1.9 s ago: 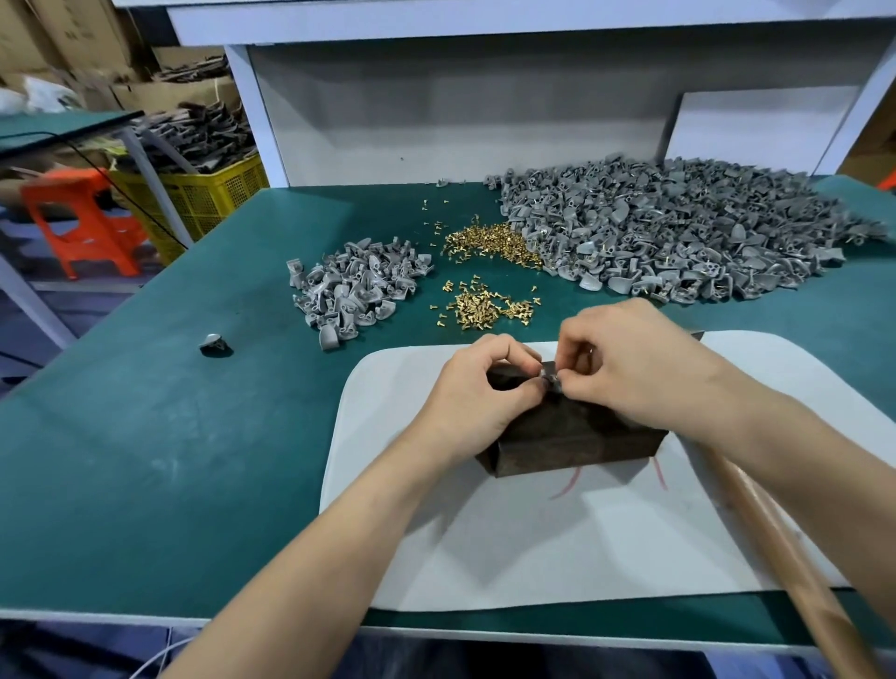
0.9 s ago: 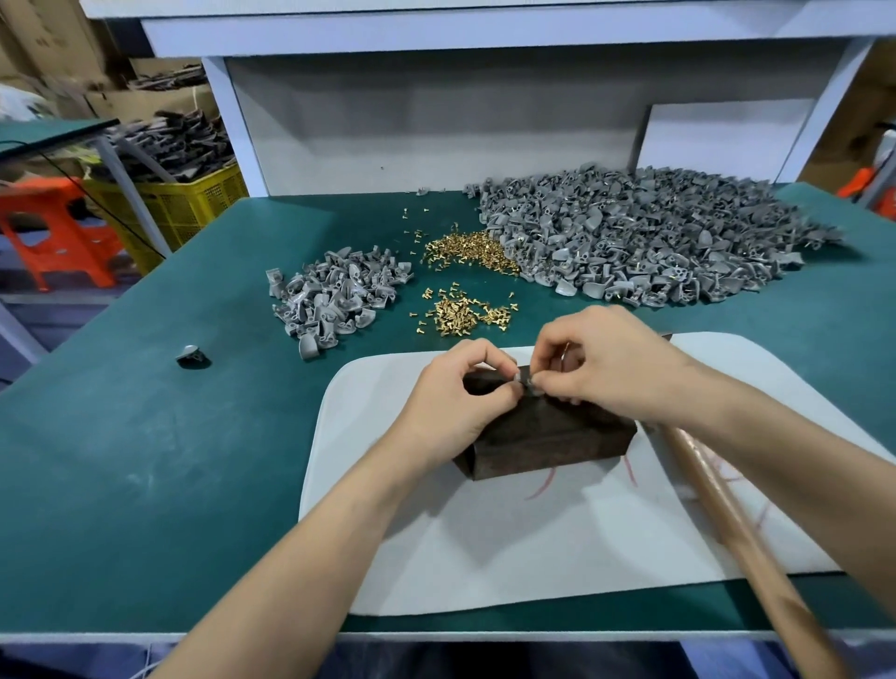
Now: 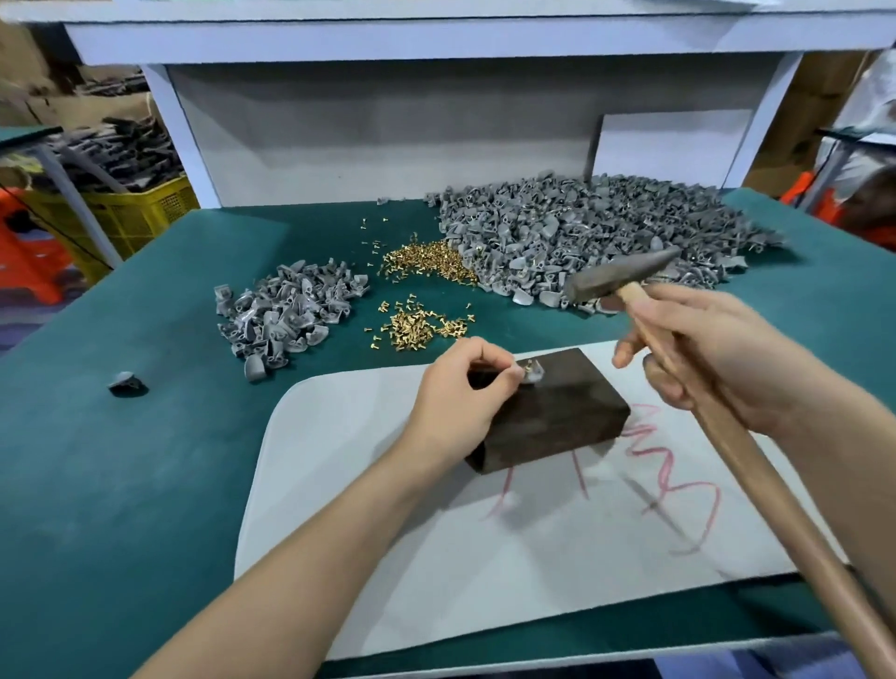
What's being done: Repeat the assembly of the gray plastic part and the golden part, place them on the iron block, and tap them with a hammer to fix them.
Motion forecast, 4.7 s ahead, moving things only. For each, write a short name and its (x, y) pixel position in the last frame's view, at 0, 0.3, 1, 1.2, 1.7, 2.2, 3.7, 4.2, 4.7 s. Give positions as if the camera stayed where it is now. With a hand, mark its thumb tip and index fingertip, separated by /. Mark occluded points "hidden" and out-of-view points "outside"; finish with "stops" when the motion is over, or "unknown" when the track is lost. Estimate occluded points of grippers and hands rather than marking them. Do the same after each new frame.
gray plastic part with golden pin: (531, 371) (531, 384) (530, 384) (532, 382) (528, 379) (526, 377) (501, 366) stops
hammer with wooden handle: (728, 434) (712, 451) (701, 451) (701, 447) (706, 440) (718, 408) (672, 485) stops
left hand: (519, 369)/(517, 373) (513, 385)/(514, 380) (513, 387)/(514, 383) (515, 389)/(513, 386) (516, 387)/(509, 389) (514, 385)/(508, 388) (512, 373)/(518, 356) (509, 367)/(525, 345) (509, 366)/(529, 340)
right hand: (618, 307)/(607, 316) (567, 360)/(589, 359) (554, 342)/(579, 375) (550, 336)/(577, 371) (552, 312)/(581, 353) (587, 270)/(598, 312) (512, 372)/(510, 367) (513, 373)/(515, 367) (518, 367)/(516, 367)

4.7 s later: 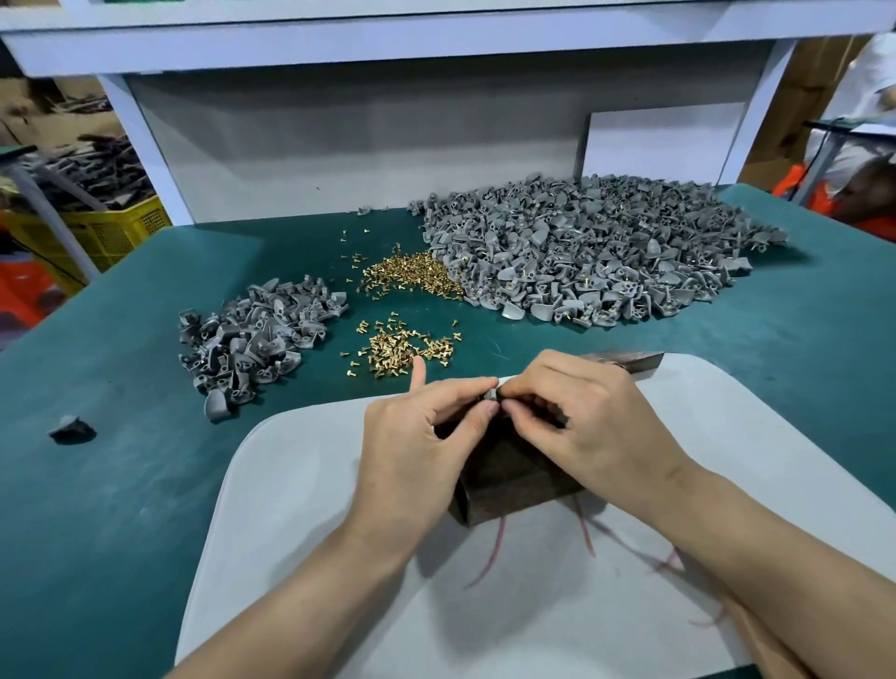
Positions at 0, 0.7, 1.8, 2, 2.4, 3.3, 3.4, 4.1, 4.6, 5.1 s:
hammer with wooden handle: (736, 605) (736, 605) (736, 605) (736, 605) (736, 605) (736, 605) (736, 605) (736, 605) (736, 605) (697, 502)
left hand: (497, 399)/(517, 372) (499, 406)/(511, 385) (491, 400)/(501, 363) (502, 406)/(500, 375) (502, 406)/(497, 378) (503, 408)/(496, 378) (501, 408)/(497, 377) (501, 412)/(499, 380) (503, 410)/(496, 382) (489, 413)/(472, 404)
right hand: (507, 400)/(505, 399) (504, 401)/(508, 409) (510, 389)/(504, 383) (509, 387)/(511, 390) (513, 387)/(511, 380) (512, 388)/(507, 379) (512, 390)/(509, 381) (514, 395)/(504, 384) (528, 366)/(523, 389) (605, 381)/(642, 408)

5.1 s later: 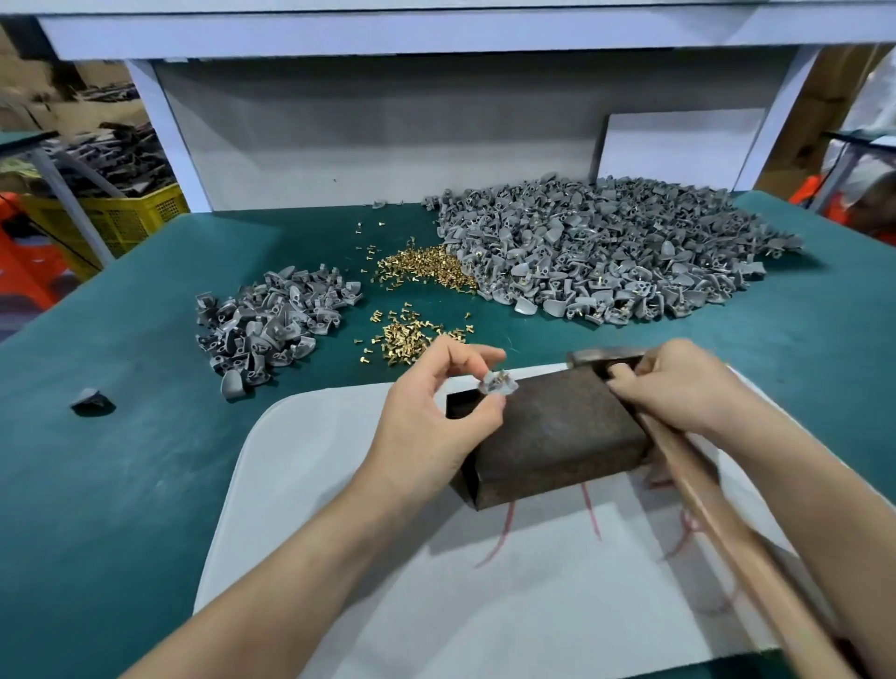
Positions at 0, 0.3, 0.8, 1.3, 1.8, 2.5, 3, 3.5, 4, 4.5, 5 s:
gray plastic part with golden pin: (498, 384) (518, 408) (519, 407) (522, 406) (520, 403) (499, 387) (513, 382) (530, 410) (529, 411) (518, 411) (517, 413)
hammer with wooden handle: (703, 497) (800, 449) (714, 498) (730, 473) (727, 501) (711, 499) (706, 516) (692, 507) (684, 490) (676, 494) (685, 479)
left hand: (501, 399)/(486, 388) (506, 411)/(503, 409) (499, 411)/(500, 411) (503, 410)/(502, 413) (503, 408)/(503, 410) (489, 396)/(494, 388) (493, 394)/(504, 385) (515, 409)/(513, 411) stops
right hand: (615, 376)/(651, 403) (650, 330)/(655, 370) (537, 333)/(565, 386) (556, 295)/(586, 352) (549, 325)/(584, 376) (574, 338)/(593, 388) (588, 356)/(599, 414) (541, 348)/(582, 390) (553, 393)/(561, 389) (531, 407)/(539, 411) (521, 403)/(538, 407)

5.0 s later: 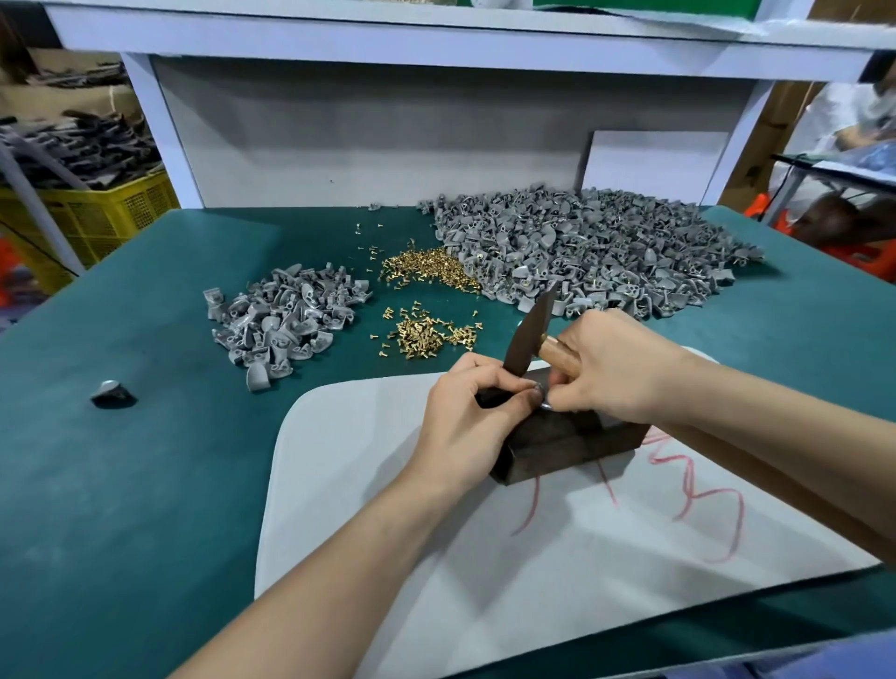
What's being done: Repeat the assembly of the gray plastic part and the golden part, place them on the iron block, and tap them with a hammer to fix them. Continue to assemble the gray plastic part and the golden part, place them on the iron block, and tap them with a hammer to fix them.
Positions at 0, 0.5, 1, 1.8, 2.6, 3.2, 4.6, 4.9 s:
hammer with wooden handle: (703, 445) (706, 438) (737, 433) (725, 440) (675, 471) (693, 458) (726, 436) (719, 458)
right hand: (545, 390)/(564, 392) (547, 393)/(565, 391) (578, 342)/(604, 367) (571, 352)/(597, 367) (554, 381)/(571, 397) (562, 348)/(600, 384) (584, 315)/(623, 354) (584, 310)/(617, 349)

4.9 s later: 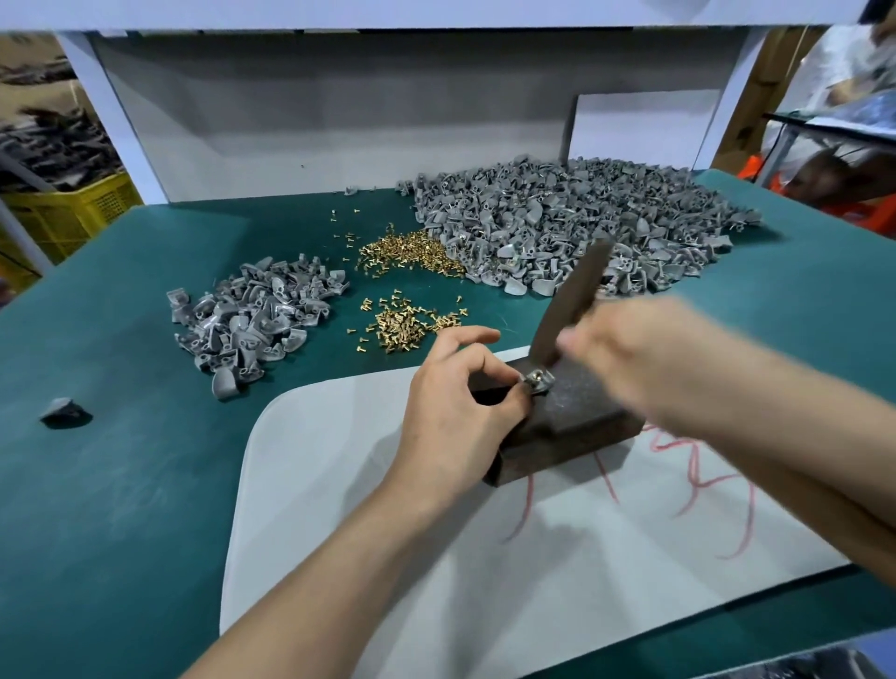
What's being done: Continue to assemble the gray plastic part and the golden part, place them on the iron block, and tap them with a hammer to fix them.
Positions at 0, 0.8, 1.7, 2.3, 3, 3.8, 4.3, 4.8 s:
gray plastic part with golden pin: (539, 379) (523, 364) (523, 375) (521, 363) (517, 366) (510, 355) (515, 357) (519, 358)
hammer with wooden handle: (731, 455) (730, 407) (754, 482) stops
left hand: (518, 386)/(519, 392) (498, 368)/(515, 357) (512, 378)/(521, 367) (522, 378)/(529, 353) (519, 377)/(524, 344) (507, 365)/(522, 336) (523, 374)/(526, 346) (536, 369)/(543, 346)
right hand: (571, 289)/(609, 332) (610, 298)/(620, 330) (521, 391)/(531, 371) (529, 373)/(526, 369) (518, 373)/(536, 381) (515, 369)/(525, 368) (526, 362)/(528, 364) (521, 365)/(537, 373)

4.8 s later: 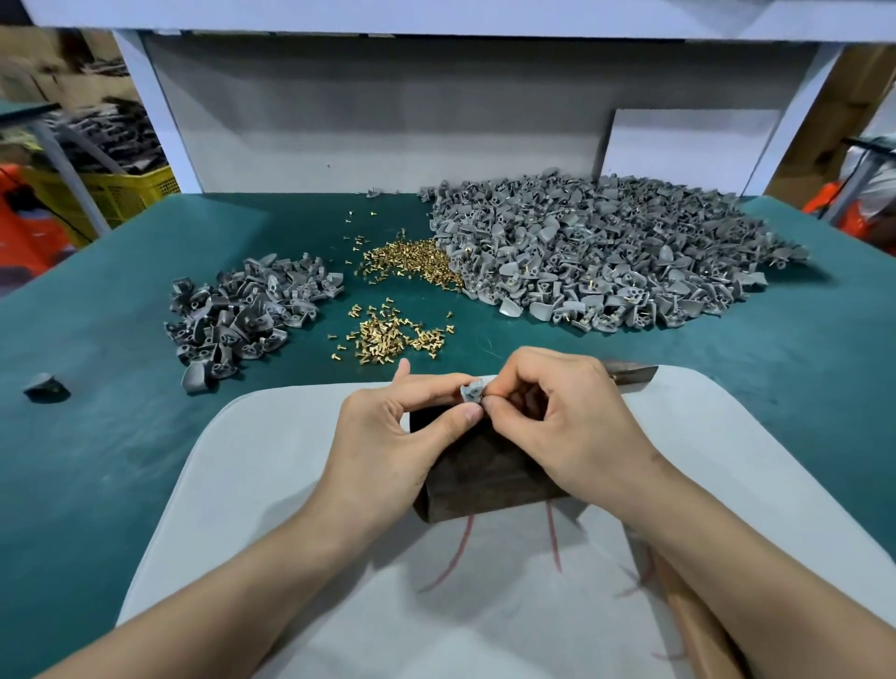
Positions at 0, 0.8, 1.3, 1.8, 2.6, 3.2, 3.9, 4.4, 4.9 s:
left hand: (486, 407)/(498, 383) (486, 416)/(480, 387) (482, 411)/(490, 383) (482, 416)/(491, 391) (481, 414)/(484, 388) (476, 406)/(481, 379) (478, 398)/(484, 374) (478, 397)/(486, 369) (471, 400)/(473, 368)
right hand: (479, 399)/(491, 411) (479, 401)/(493, 408) (480, 399)/(488, 405) (477, 401)/(489, 408) (473, 402)/(482, 411) (484, 397)/(488, 403) (484, 395)/(489, 383) (475, 416)/(473, 381) (465, 411)/(481, 377)

